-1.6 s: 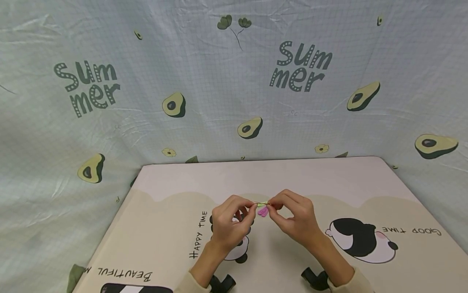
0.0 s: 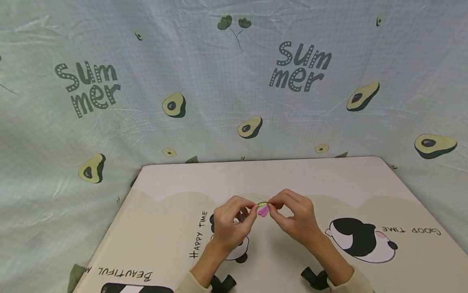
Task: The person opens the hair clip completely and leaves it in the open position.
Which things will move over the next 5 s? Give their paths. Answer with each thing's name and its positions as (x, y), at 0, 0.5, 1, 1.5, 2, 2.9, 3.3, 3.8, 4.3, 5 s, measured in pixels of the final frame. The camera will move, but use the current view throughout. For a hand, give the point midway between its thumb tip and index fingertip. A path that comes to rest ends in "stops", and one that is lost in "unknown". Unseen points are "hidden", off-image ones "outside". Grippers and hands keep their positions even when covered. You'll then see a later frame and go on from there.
dark red snap hair clip: (263, 203) (262, 202) (263, 199) (263, 198) (270, 196) (310, 214) (310, 219) (309, 217) stops
left hand: (253, 206) (253, 206) (252, 205) (252, 205) (259, 201) (300, 215) (299, 222) (298, 220) (298, 219) (268, 202)
right hand: (265, 205) (265, 204) (266, 202) (268, 201) (275, 197) (313, 217) (314, 222) (312, 219) (313, 218) (296, 210)

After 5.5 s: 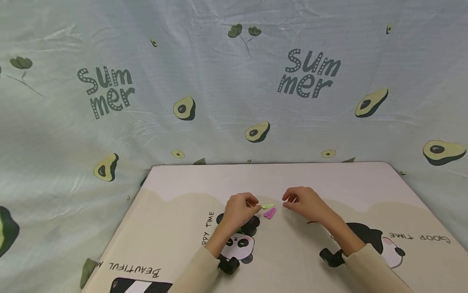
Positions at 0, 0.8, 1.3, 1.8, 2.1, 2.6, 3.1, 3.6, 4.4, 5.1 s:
light green snap hair clip: (268, 206) (269, 206) (268, 206) (268, 202) (268, 199) (266, 197) (267, 196) (267, 196) (271, 194) (270, 198)
left hand: (256, 205) (260, 207) (259, 206) (260, 201) (260, 198) (257, 197) (258, 196) (258, 196) (263, 193) (261, 198)
right hand: (281, 203) (272, 204) (271, 204) (273, 201) (273, 199) (272, 198) (273, 197) stops

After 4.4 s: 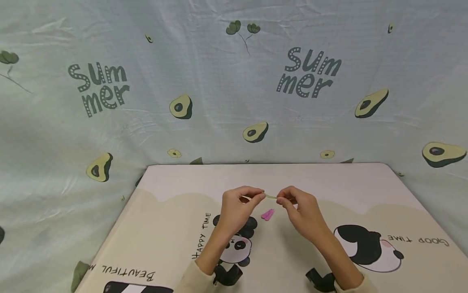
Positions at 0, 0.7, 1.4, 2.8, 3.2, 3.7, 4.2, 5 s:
left hand: (261, 194) (260, 200) (259, 202) stops

